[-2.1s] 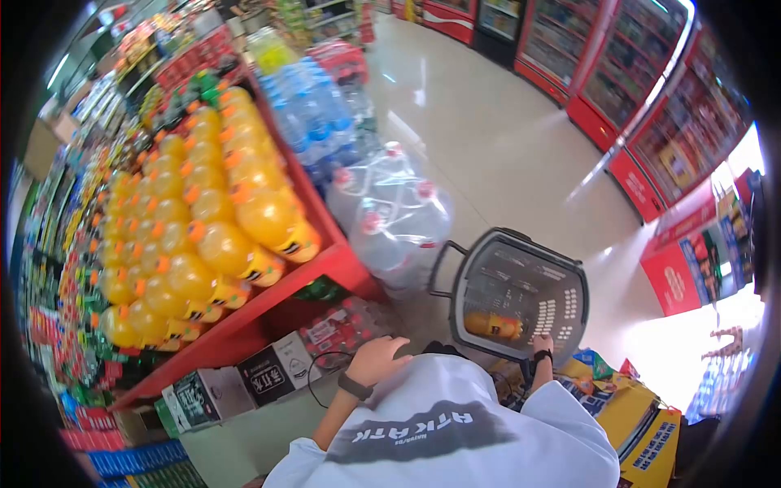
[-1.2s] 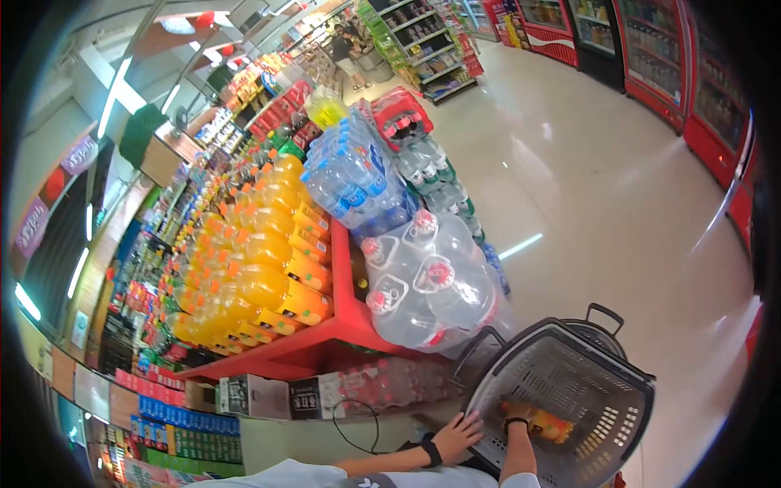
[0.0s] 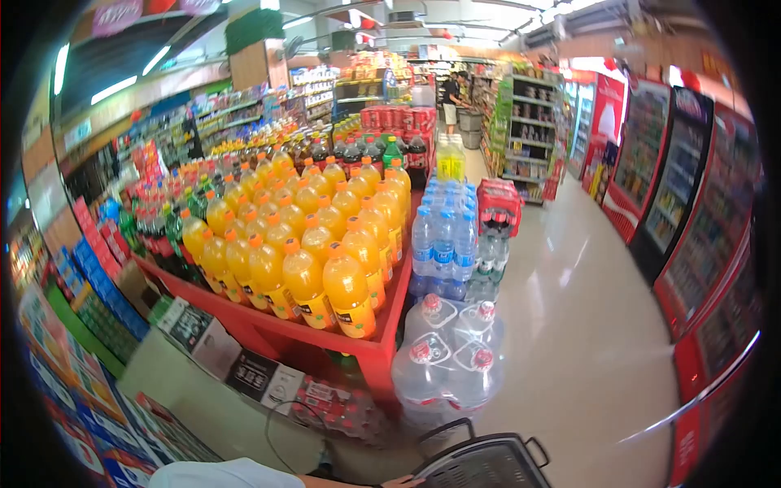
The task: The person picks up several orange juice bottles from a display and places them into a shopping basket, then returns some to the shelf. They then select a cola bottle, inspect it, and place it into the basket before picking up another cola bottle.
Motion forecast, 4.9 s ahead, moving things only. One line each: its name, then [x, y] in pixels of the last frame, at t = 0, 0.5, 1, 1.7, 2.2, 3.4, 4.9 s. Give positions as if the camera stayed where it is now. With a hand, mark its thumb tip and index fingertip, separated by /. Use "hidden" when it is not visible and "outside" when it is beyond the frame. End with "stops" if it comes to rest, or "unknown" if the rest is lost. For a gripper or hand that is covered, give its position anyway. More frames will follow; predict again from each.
orange juice bottle: hidden hidden hidden [173, 224] [291, 66] [360, 150] hidden

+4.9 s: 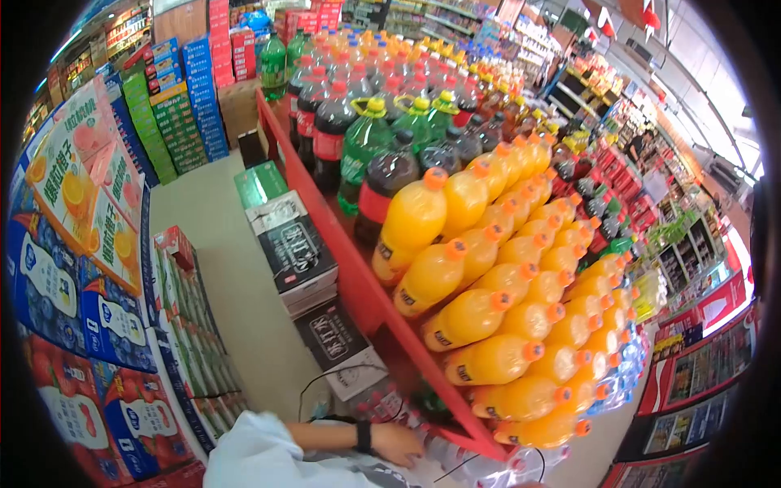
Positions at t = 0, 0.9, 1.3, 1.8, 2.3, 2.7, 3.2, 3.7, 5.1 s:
gray plastic shopping basket: hidden outside outside outside outside outside outside outside [308, 463]

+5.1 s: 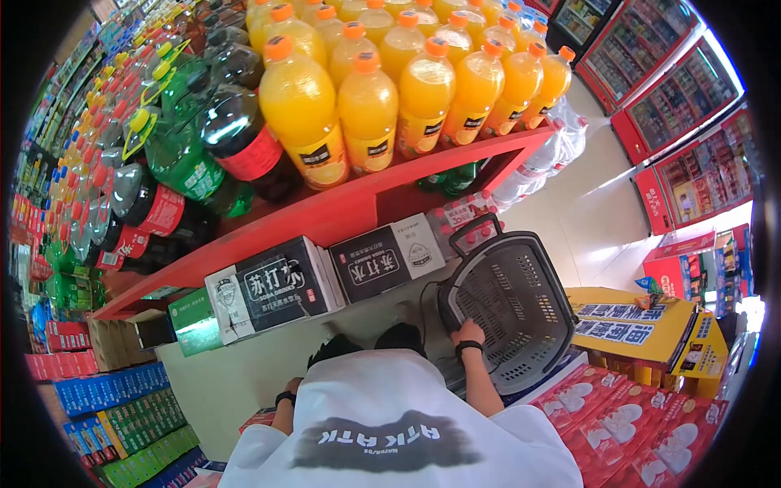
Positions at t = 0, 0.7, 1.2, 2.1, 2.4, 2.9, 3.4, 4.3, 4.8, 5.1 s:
gray plastic shopping basket: [510, 311] [484, 329] [476, 329] [466, 332] stops
black-capped cola bottle: [244, 140] [244, 140] [244, 140] [244, 140] [244, 140] [244, 140] [244, 140] [239, 139] [219, 166] [185, 233]
left hand: [308, 384]/[306, 384] [234, 389]/[239, 390] [250, 401]/[250, 398] [233, 369]/[242, 358] [217, 372]/[227, 362] [182, 341]/[190, 330] [136, 293]/[134, 263] [215, 92]/[199, 93] [169, 160]/[147, 143] [121, 275]/[83, 252]
right hand: [457, 332]/[467, 326] [427, 359]/[440, 349] [416, 367]/[429, 358] [268, 364]/[279, 357] [242, 364]/[255, 355] [227, 313]/[236, 299] [237, 187]/[264, 170] [242, 191]/[289, 163] [228, 198]/[278, 175] [215, 241]/[254, 211]

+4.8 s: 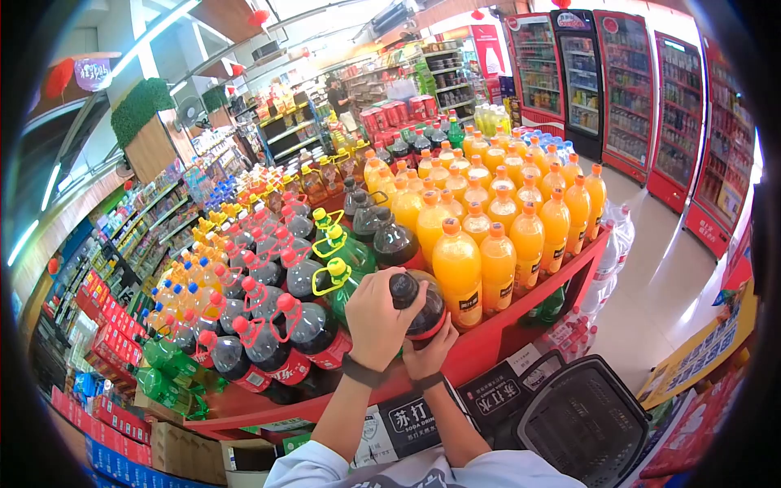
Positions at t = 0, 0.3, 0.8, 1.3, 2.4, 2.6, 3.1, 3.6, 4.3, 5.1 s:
black-capped cola bottle: [420, 305] [414, 343] [461, 452] [494, 466] [562, 424] [556, 424] [559, 416] [577, 390] hidden hidden
left hand: [423, 288]/[401, 277] [409, 350]/[385, 328] [423, 470]/[412, 452] outside [569, 431]/[576, 419] [553, 432]/[563, 422] [556, 427]/[559, 408] [531, 371]/[549, 374] [441, 380]/[476, 377] [435, 404]/[437, 399]
right hand: [405, 336]/[450, 314] [405, 363]/[450, 333] [463, 464]/[494, 442] [508, 484]/[540, 474] [560, 435]/[564, 425] [558, 437]/[560, 422] [574, 423]/[571, 415] [640, 375]/[622, 362] [564, 378]/[536, 373] [514, 398]/[498, 394]

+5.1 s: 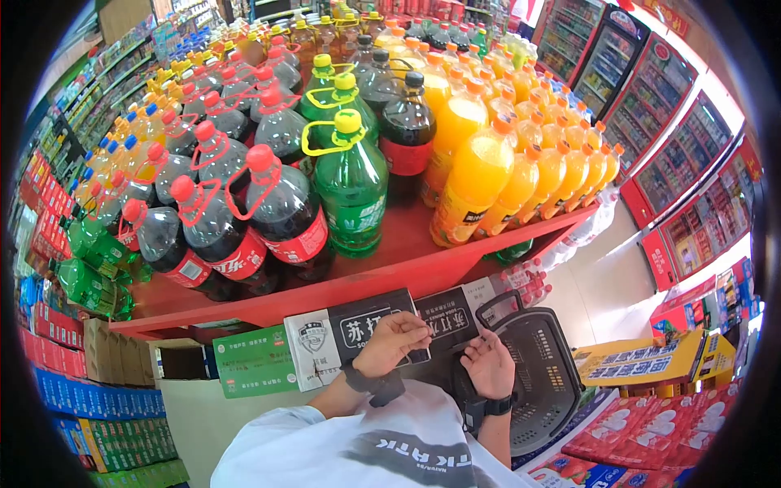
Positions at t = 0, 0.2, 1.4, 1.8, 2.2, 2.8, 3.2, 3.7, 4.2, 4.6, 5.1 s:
black-capped cola bottle: [406, 137] [406, 137] [415, 136] [419, 165] [428, 196] [425, 245] [428, 270] [427, 305] [505, 358] [564, 375] [556, 366]
left hand: [419, 331]/[422, 325] [411, 331]/[412, 327] [431, 100]/[423, 72] [441, 138]/[436, 114] [459, 197]/[461, 185] [463, 286]/[463, 288] [466, 334]/[466, 336] [458, 399]/[465, 396] [509, 439]/[518, 438] [560, 406]/[566, 406] [562, 381]/[566, 381]
right hand: [500, 340]/[484, 332] [492, 342]/[477, 335] [403, 221]/[416, 187] [406, 219]/[430, 190] [430, 236]/[428, 220] [465, 262]/[444, 260] [474, 275]/[441, 276] [469, 303]/[429, 300] [525, 372]/[497, 359] [570, 391]/[561, 374] [561, 373]/[553, 358]

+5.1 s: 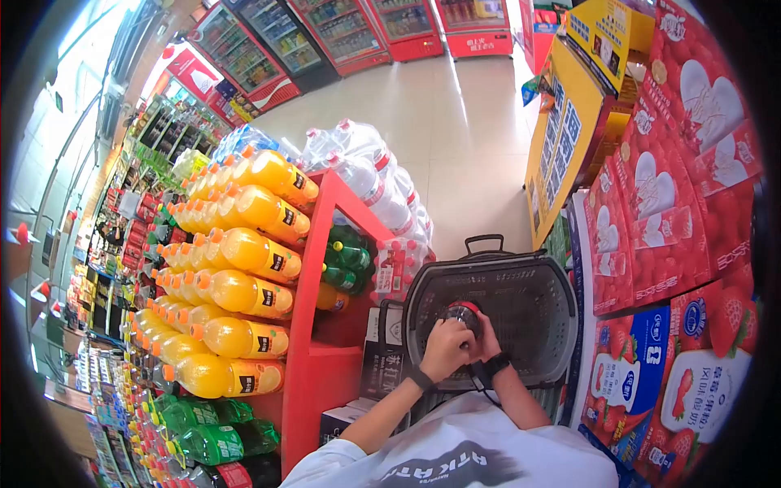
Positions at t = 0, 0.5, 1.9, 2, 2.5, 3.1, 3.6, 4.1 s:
black-capped cola bottle: [463, 323] [457, 309] [447, 317] [443, 319] [445, 317] [455, 311] [436, 316] [432, 323]
left hand: [467, 347]/[468, 346] [459, 317]/[464, 315] [439, 328]/[441, 310] [435, 335]/[434, 315] [442, 321]/[435, 309] [458, 315]/[454, 305] [440, 316]/[435, 308] [437, 328]/[431, 318]
right hand: [482, 311]/[458, 314] [465, 309]/[459, 320] [454, 357]/[463, 337] [457, 354]/[467, 340] [455, 352]/[459, 344] [451, 350]/[463, 341] [458, 359]/[460, 352] [475, 350]/[482, 347]

